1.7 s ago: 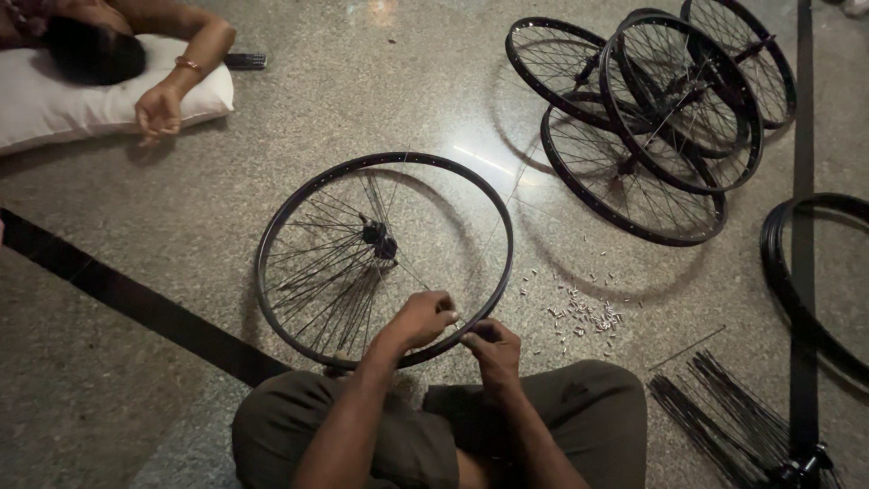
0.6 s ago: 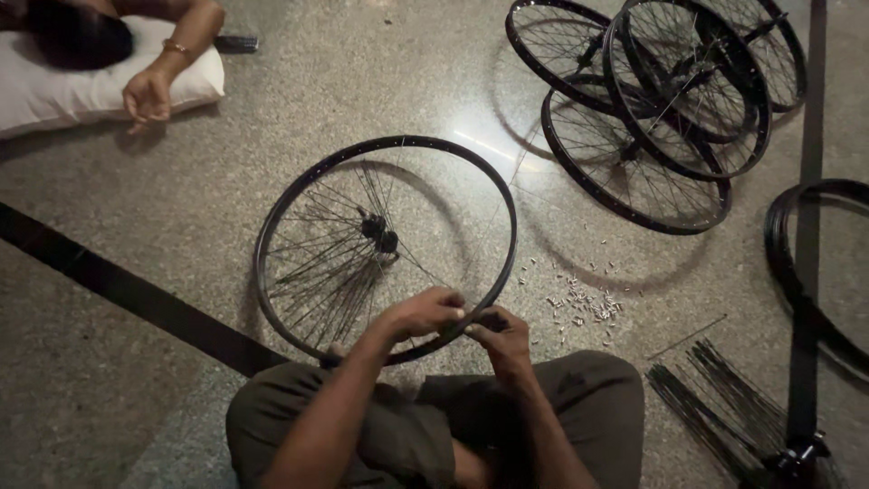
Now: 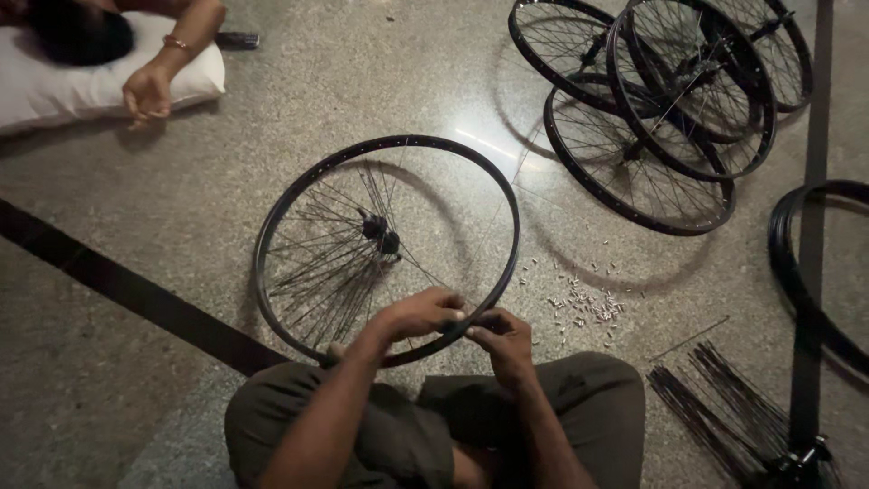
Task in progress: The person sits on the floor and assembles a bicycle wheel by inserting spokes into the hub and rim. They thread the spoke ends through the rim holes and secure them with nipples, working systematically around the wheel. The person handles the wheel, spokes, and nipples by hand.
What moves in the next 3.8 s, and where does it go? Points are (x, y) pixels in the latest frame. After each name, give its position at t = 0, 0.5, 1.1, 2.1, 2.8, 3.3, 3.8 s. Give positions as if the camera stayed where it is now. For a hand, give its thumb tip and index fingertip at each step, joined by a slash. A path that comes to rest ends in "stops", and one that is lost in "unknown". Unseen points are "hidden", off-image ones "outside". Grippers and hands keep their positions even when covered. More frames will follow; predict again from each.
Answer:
partly laced black bicycle wheel: (388, 250) (388, 256) (377, 264) (381, 253) (378, 248) stops
left hand: (465, 318)/(464, 323) (469, 314)/(460, 320) (446, 313)/(435, 316) (448, 312)/(446, 319) (452, 301)/(447, 294) stops
right hand: (475, 333)/(477, 324) (472, 334)/(473, 326) (442, 355)/(444, 349) (500, 319)/(493, 309) (479, 322)/(478, 320) (473, 326)/(472, 319) (462, 323)/(465, 319)

